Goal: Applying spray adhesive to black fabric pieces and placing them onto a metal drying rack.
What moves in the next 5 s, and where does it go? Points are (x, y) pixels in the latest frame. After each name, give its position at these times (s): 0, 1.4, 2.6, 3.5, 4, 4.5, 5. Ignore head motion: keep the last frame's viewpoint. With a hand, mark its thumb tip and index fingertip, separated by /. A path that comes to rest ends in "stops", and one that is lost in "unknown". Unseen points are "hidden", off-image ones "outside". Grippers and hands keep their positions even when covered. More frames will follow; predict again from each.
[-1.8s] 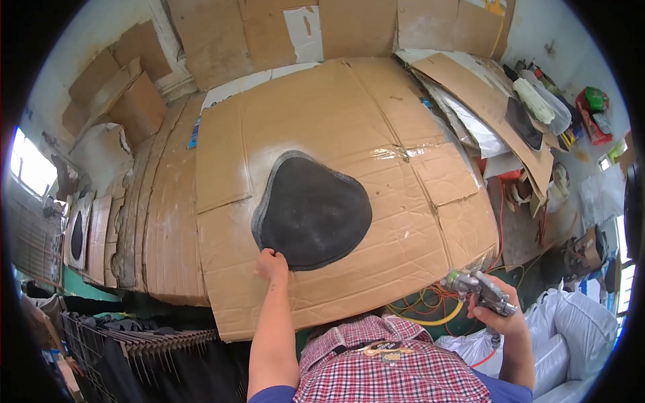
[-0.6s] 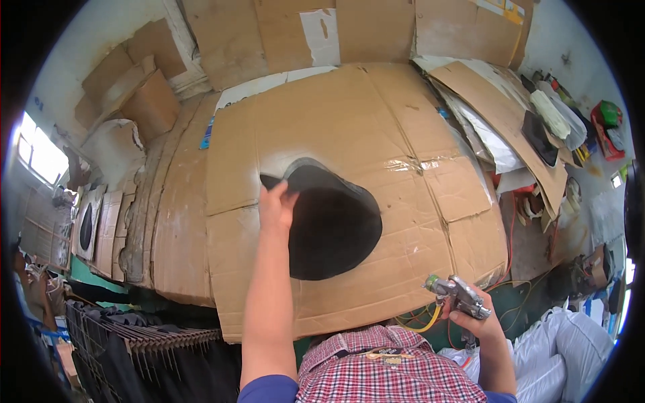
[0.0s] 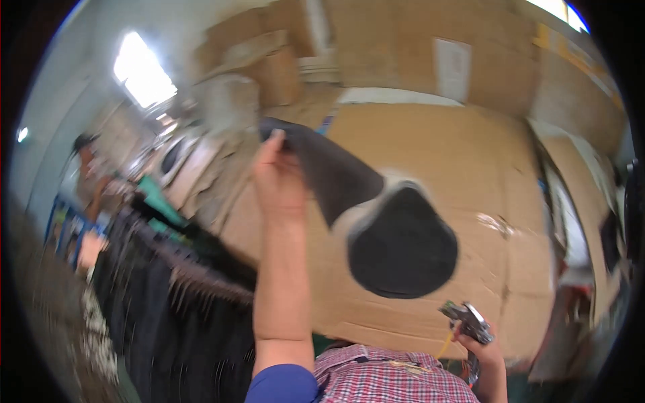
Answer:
metal spray gun: (470, 321) (302, 317) (481, 368) (501, 371) (505, 362) (528, 346) (524, 363)
black fabric piece: (331, 171) (129, 257) stops
left hand: (273, 136)/(276, 130) (96, 278)/(94, 284) (298, 250)/(294, 241) (358, 264)/(355, 256) (363, 255)/(358, 251) (362, 255)/(353, 252) (372, 263)/(365, 256)
right hand: (457, 339)/(462, 309) (297, 336)/(299, 308) (459, 382)/(475, 352) (486, 381)/(498, 352) (489, 377)/(502, 349) (510, 363)/(523, 335) (511, 377)/(522, 349)

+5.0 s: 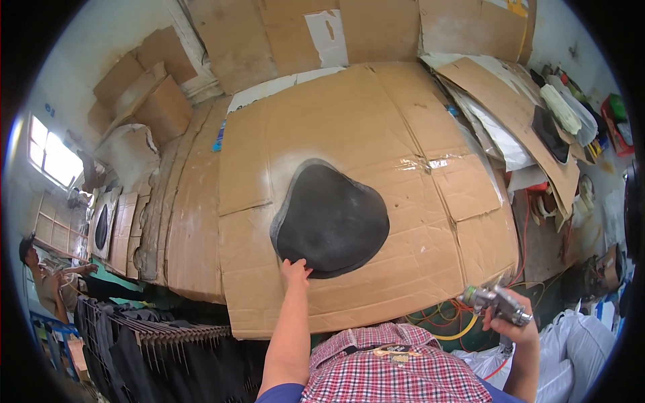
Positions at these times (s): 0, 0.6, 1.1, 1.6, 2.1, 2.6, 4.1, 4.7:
metal spray gun: (501, 303) (373, 252) (350, 245) (412, 284) (472, 362) (440, 367) (456, 366) (387, 361)
black fabric piece: (331, 220) (323, 192) (244, 150) (182, 287) (180, 308) (182, 324) (194, 310) (193, 301)
left hand: (303, 260)/(295, 255) (297, 196)/(288, 190) (186, 139)/(184, 129) (128, 289)/(129, 274) (130, 312)/(131, 300) (132, 328)/(132, 320) (140, 317)/(139, 306) (117, 337)/(106, 316)
right hand: (492, 323)/(491, 290) (375, 267)/(369, 255) (349, 251)/(349, 255) (400, 302)/(399, 274) (447, 379)/(463, 339) (416, 384)/(434, 344) (431, 386)/(451, 349) (379, 378)/(385, 349)

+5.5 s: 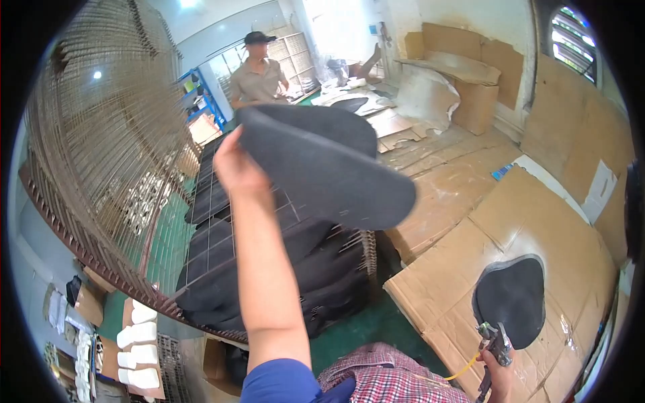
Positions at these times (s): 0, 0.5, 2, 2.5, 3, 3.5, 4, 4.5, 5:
metal spray gun: (497, 345) (474, 335) (526, 311) (518, 314) (490, 311) (525, 336) (549, 391) (548, 370) (560, 373)
black fabric piece: (322, 163) (227, 264) stops
black fabric piece: (510, 300) (510, 300) (550, 260) (511, 161) (309, 166) (339, 178) stops
left hand: (241, 129)/(251, 117) (188, 294)/(176, 292) (551, 213)/(554, 214) (482, 121)/(486, 117) (289, 195)/(289, 189) (356, 209)/(345, 202) (457, 225)/(452, 217) (452, 239)/(449, 229) (460, 264)/(462, 261)
right hand: (486, 354)/(489, 341) (465, 345)/(469, 327) (524, 309)/(521, 308) (515, 316)/(512, 316) (484, 317)/(483, 315) (514, 344)/(520, 331) (540, 391)/(552, 380) (536, 373)/(548, 361) (549, 376)/(561, 364)

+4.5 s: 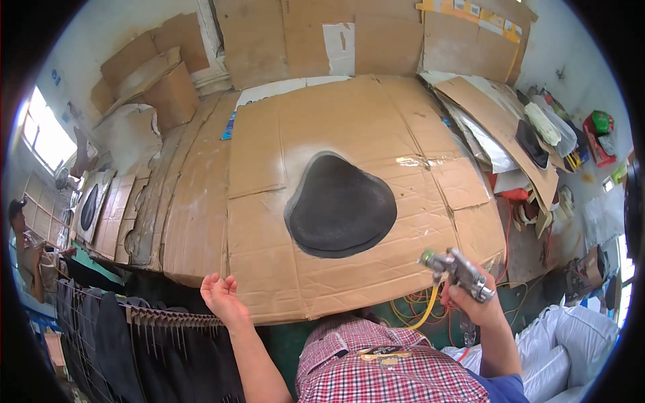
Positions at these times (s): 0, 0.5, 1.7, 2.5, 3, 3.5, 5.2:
metal spray gun: (461, 272) (480, 255) (488, 253) (438, 222) (377, 209) (371, 257) (459, 268)
black fabric piece: (341, 205) (341, 205) (346, 198) (354, 156) (332, 109) (215, 246) hidden
left hand: (221, 281)/(209, 276) (261, 264)/(260, 261) (300, 236)/(298, 235) (313, 168)/(304, 163) (261, 109)/(267, 100) (132, 204)/(127, 197) (167, 273)/(155, 265)
right hand: (450, 293)/(449, 262) (469, 276)/(468, 245) (486, 269)/(480, 240) (436, 235)/(428, 214) (374, 214)/(373, 215) (369, 274)/(361, 266) (454, 280)/(449, 252)

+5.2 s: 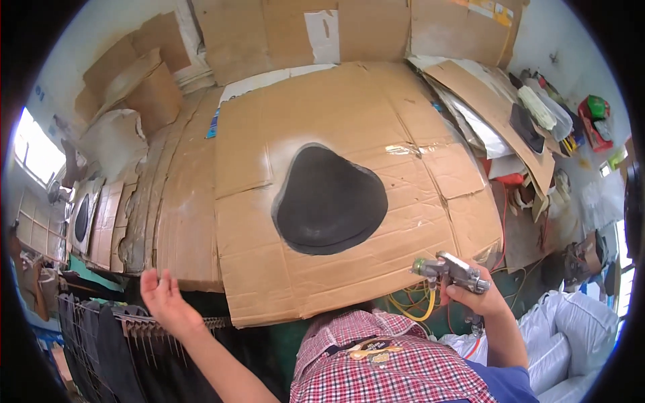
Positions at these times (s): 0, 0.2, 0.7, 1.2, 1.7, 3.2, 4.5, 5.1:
metal spray gun: (456, 272) (488, 246) (462, 236) (472, 226) (479, 217) (501, 243) (347, 201) (329, 275)
black fabric piece: (330, 198) (330, 198) (330, 198) (330, 198) (336, 193) (334, 196) (192, 138) (104, 294)
left hand: (155, 285)/(142, 277) (186, 272)/(173, 265) (211, 272)/(199, 266) (268, 247)/(265, 241) (288, 233)/(282, 227) (309, 240)/(303, 238) (134, 138)/(141, 121) (45, 290)/(43, 282)
right hand: (451, 286)/(445, 255) (476, 262)/(475, 236) (450, 255)/(448, 223) (463, 252)/(459, 217) (470, 239)/(467, 209) (500, 260)/(494, 229) (345, 207)/(343, 209) (332, 287)/(321, 273)

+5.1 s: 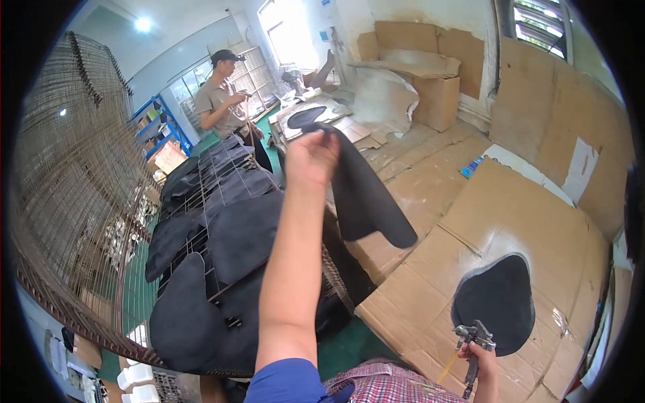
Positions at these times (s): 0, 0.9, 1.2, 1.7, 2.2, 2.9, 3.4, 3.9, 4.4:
metal spray gun: (476, 337) (433, 320) (507, 340) (553, 393) (547, 377) (543, 395) (544, 400) outside hidden
black fabric piece: (361, 191) (235, 189) hidden hidden hidden hidden hidden hidden hidden
left hand: (316, 132)/(318, 126) (193, 181)/(185, 182) (261, 166)/(258, 153) (440, 246)/(440, 239) (427, 262)/(426, 256) (461, 290)/(462, 284) (466, 289)/(465, 284) stops
right hand: (471, 344)/(472, 331) (423, 330)/(426, 318) (495, 348)/(506, 333) (539, 398)/(552, 382) (535, 384)/(549, 367) (536, 399)/(546, 383) outside/(545, 391) outside/(555, 399) outside

